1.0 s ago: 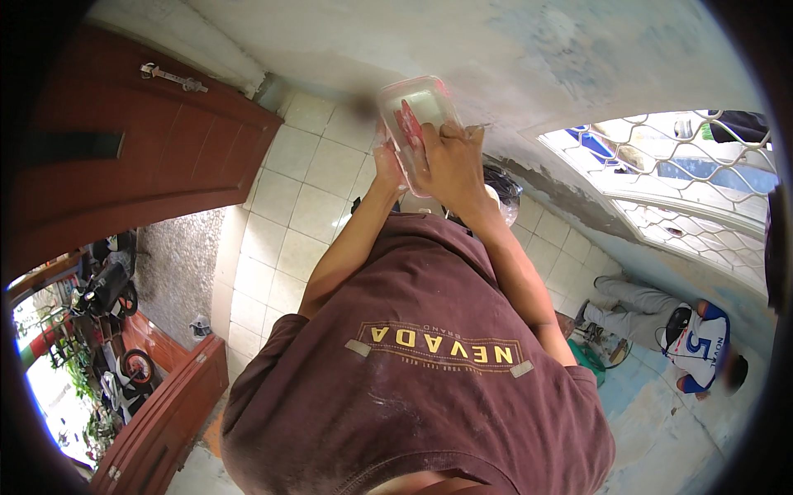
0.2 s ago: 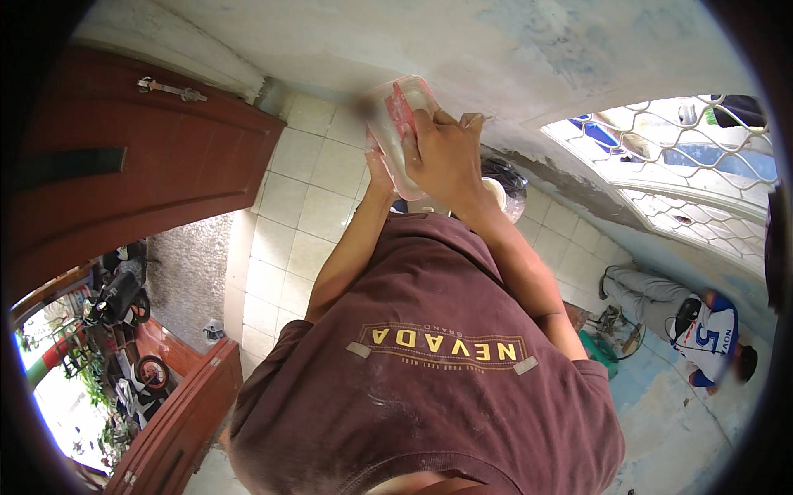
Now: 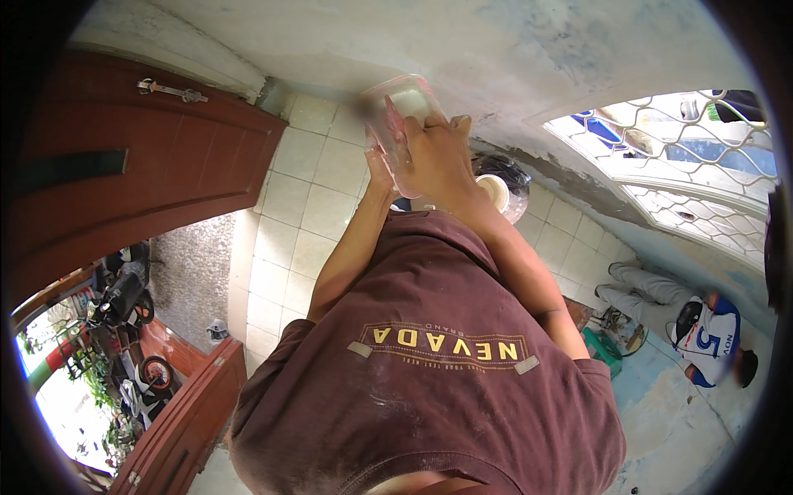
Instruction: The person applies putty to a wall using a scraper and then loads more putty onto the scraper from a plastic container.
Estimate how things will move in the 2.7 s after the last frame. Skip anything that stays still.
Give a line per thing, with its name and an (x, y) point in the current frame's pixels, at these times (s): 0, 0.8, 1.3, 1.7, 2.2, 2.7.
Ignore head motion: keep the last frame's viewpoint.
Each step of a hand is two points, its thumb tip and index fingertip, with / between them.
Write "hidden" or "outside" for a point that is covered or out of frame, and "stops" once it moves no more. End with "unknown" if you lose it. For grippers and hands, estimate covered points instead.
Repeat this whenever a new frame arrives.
clear plastic putty container: (406, 131) (392, 151) (415, 155) (422, 178) (401, 239) (373, 259)
red putty scraper: (396, 123) (403, 121) (402, 146) (419, 173) (402, 260) (402, 279)
left hand: (373, 120)/(403, 99) (353, 135)/(384, 118) (368, 132)/(405, 117) (374, 155)/(419, 141) (363, 226)/(401, 211) (349, 251)/(375, 236)
right hand: (403, 142)/(411, 135) (409, 143)/(418, 138) (414, 161)/(423, 156) (431, 190)/(442, 185) (414, 277)/(419, 264) (405, 298)/(413, 291)

